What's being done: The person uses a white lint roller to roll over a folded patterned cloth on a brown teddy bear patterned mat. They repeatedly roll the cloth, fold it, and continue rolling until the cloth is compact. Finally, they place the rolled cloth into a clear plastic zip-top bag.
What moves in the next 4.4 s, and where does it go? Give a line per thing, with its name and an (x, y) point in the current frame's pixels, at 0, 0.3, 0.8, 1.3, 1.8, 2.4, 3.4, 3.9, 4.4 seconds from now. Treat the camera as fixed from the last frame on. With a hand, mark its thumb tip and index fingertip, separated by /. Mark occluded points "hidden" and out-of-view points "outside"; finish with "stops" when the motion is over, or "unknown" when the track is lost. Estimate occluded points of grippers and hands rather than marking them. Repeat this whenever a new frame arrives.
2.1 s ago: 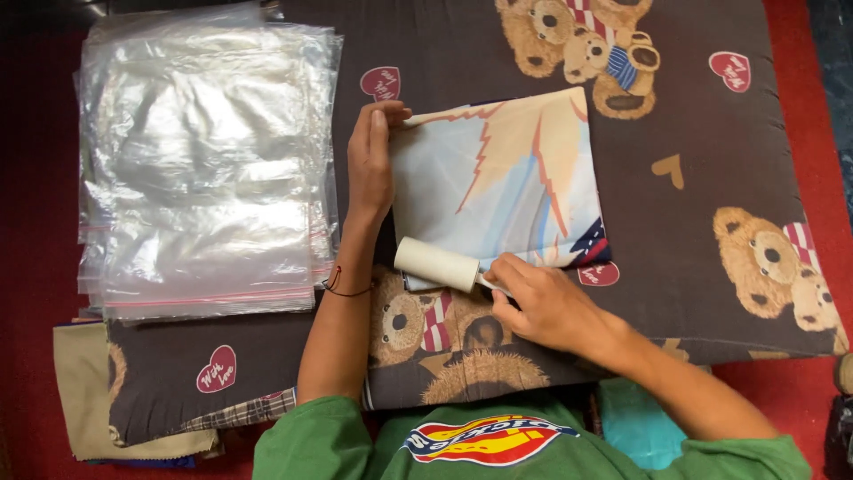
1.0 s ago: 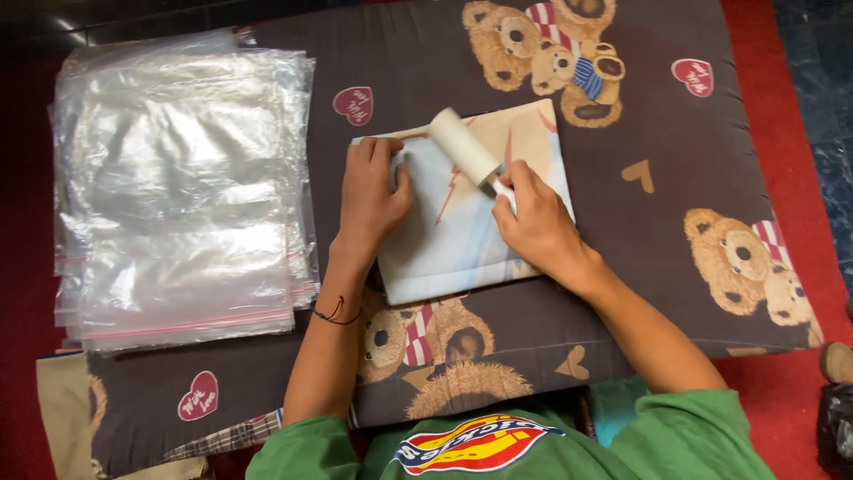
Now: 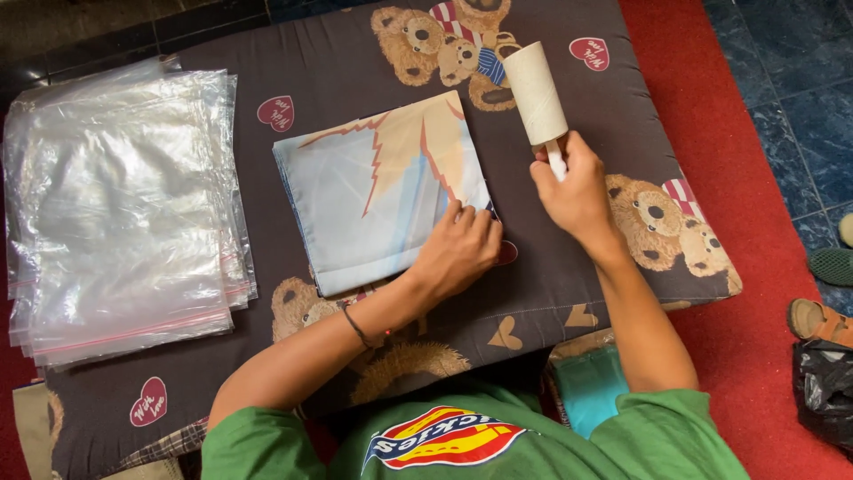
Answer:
white lint roller: (538, 104) (503, 115) (620, 88) (474, 49) (402, 203) (463, 118) (473, 234) (516, 219) (489, 285)
folded blue leaf-patterned cloth: (385, 191) (386, 214) (353, 297) (392, 215) (401, 211) stops
left hand: (490, 234)/(488, 230) (457, 249)/(462, 246) (173, 362)/(204, 349) (315, 189)/(287, 150) (355, 204)/(336, 161) (356, 206)/(336, 163) (357, 206)/(337, 164) (356, 206)/(338, 167) (347, 203)/(337, 171)
right hand: (542, 166)/(548, 156) (485, 186)/(511, 134) (512, 223)/(555, 194) (468, 113)/(491, 102) (438, 228)/(443, 211) (488, 160)/(497, 147) (505, 275)/(512, 260) (544, 257)/(554, 246) (523, 313)/(531, 299)

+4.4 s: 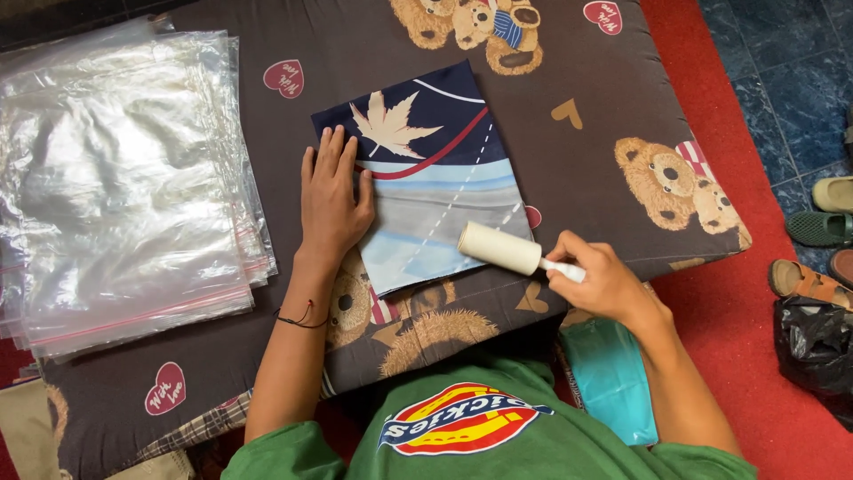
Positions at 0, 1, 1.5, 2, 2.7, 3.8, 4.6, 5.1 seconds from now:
white lint roller: (513, 252) (458, 227) (414, 308) (408, 215) (377, 272) (391, 116) (424, 164) (503, 95)
left hand: (367, 172)/(355, 139) (369, 172)/(357, 141) (361, 169)/(353, 137) (312, 162)/(310, 125) (253, 169)/(275, 143) (353, 169)/(338, 134) stops
right hand: (549, 277)/(555, 264) (497, 262)/(503, 249) (468, 325)/(469, 310) (456, 250)/(460, 233) (432, 252)/(431, 248) (437, 154)/(437, 145) (464, 202)/(467, 189) (528, 145)/(536, 135)

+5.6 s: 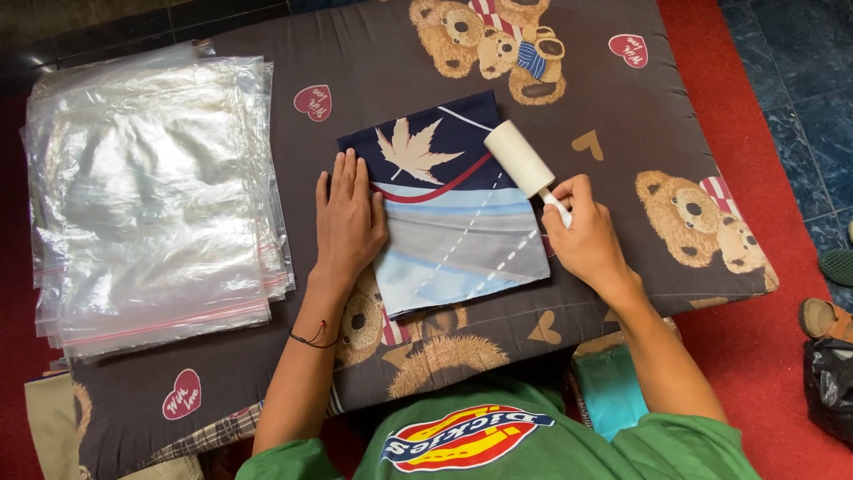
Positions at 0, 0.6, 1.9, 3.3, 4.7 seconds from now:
white lint roller: (525, 167) (532, 197) (642, 173) (634, 188) (634, 188)
clear plastic zip-top bag: (155, 204) (155, 204) (155, 204) (186, 209) (401, 95)
left hand: (379, 194)/(364, 159) (391, 294)/(366, 248) (377, 312)/(360, 284) (208, 284)/(209, 288) (425, 177)/(423, 157)
right hand: (549, 209)/(558, 199) (540, 249)/(554, 241) (651, 219)/(667, 208) (294, 292)/(291, 270) (502, 142)/(497, 152)

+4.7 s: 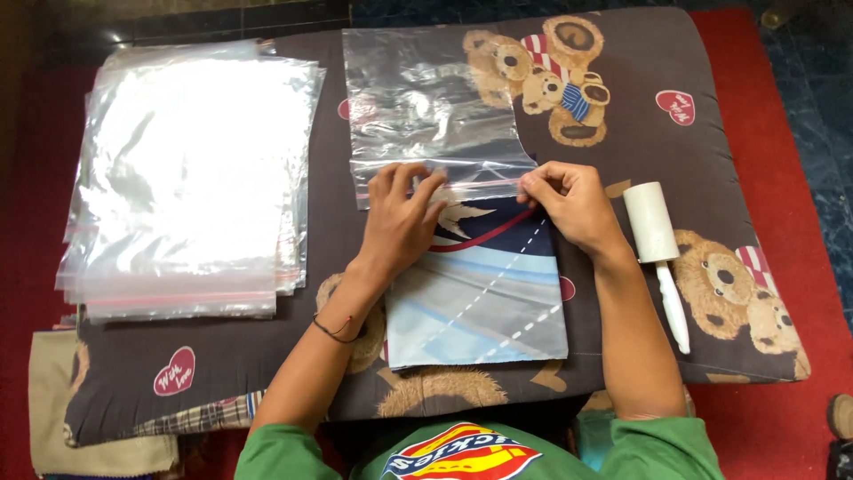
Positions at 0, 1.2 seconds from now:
left hand: (442, 199)/(442, 179) (424, 202)/(422, 206)
right hand: (524, 177)/(517, 186) (485, 206)/(484, 220)

